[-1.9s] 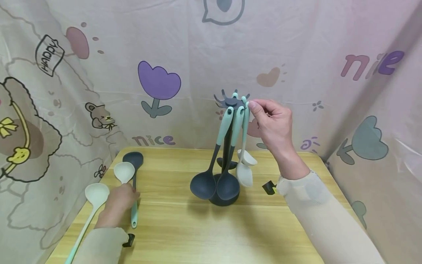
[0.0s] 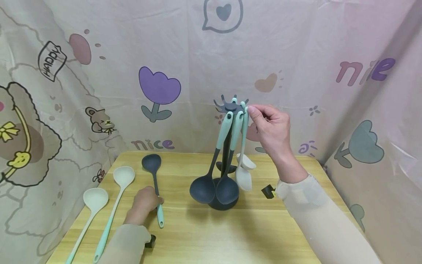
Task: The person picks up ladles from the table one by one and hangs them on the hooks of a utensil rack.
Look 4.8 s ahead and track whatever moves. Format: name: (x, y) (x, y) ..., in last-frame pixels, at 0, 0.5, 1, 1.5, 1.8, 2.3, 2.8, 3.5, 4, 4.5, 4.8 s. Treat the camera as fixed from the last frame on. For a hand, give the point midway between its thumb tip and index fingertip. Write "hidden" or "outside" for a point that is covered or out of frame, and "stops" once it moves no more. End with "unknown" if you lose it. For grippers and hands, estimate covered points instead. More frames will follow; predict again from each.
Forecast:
dark gray ladle with mint handle: (156, 188) (159, 188) (160, 184) (160, 179) (162, 173) (169, 170) (178, 161) (194, 149) (198, 150) (204, 151) (207, 152)
left hand: (152, 204) (155, 203) (160, 194) (163, 183) (164, 176) (167, 168) (175, 155) (197, 138) (202, 139) (208, 139) (210, 141)

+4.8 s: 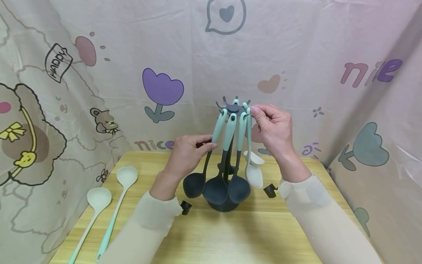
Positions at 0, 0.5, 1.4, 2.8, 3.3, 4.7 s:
dark gray ladle with mint handle: (209, 153) (212, 156) (216, 160) stops
white ladle with mint handle: (118, 207) (118, 207) (118, 207) (118, 207) (118, 207) (131, 203)
left hand: (212, 142) (215, 146) (218, 150) (148, 181) (117, 211) (122, 210)

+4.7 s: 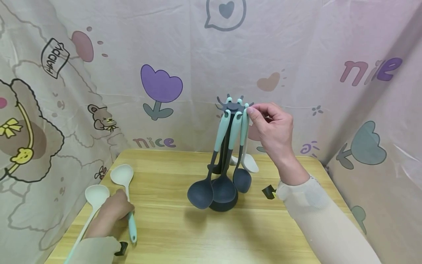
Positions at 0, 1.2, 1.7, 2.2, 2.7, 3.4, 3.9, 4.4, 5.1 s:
white ladle with mint handle: (128, 201) (154, 181) (173, 171) (177, 155) (185, 149) (191, 147) (194, 146) (200, 147) (206, 149)
left hand: (120, 207) (155, 178) (171, 167) (180, 149) (189, 143) (198, 140) (201, 139) (206, 140) (210, 143)

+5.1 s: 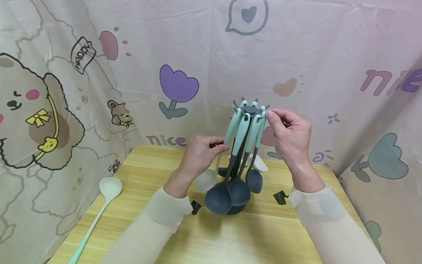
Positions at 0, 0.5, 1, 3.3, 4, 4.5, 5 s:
white ladle with mint handle: (99, 216) (99, 216) (99, 216) hidden (134, 203) (140, 199) (148, 189)

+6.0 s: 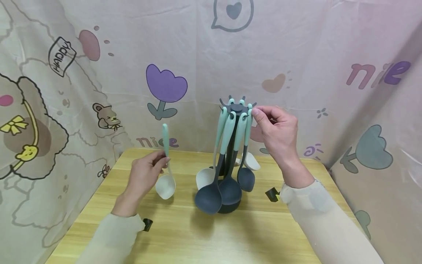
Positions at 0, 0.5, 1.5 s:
white ladle with mint handle: (167, 161) (189, 140) hidden
left hand: (163, 157) (189, 138) unknown

